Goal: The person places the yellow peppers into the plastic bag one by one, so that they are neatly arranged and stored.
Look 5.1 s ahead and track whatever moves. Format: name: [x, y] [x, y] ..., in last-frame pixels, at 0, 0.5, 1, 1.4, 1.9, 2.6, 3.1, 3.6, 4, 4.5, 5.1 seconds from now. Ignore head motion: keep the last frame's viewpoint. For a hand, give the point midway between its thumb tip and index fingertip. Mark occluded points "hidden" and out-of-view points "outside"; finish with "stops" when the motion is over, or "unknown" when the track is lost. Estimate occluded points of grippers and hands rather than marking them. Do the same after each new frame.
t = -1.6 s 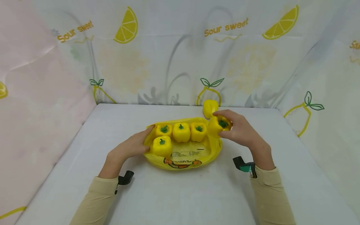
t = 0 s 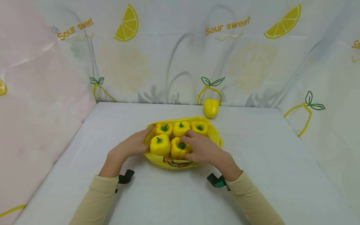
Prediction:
yellow bell pepper: [211, 108] [211, 108] [211, 108] [211, 108] [211, 108] [211, 107] [210, 107] [210, 109] [211, 111] [216, 114] [220, 114]
right hand: [179, 151] [180, 151] [181, 148] [193, 131] [203, 117] [208, 108] [207, 104] [207, 105] [207, 107] [214, 109] [220, 112]

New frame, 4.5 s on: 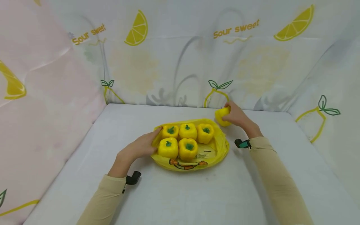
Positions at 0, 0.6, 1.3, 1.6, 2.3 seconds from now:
yellow bell pepper: [223, 117] [227, 117] [219, 132] [213, 141] [209, 147]
right hand: [222, 112] [227, 115] [220, 133] [215, 143] [210, 151]

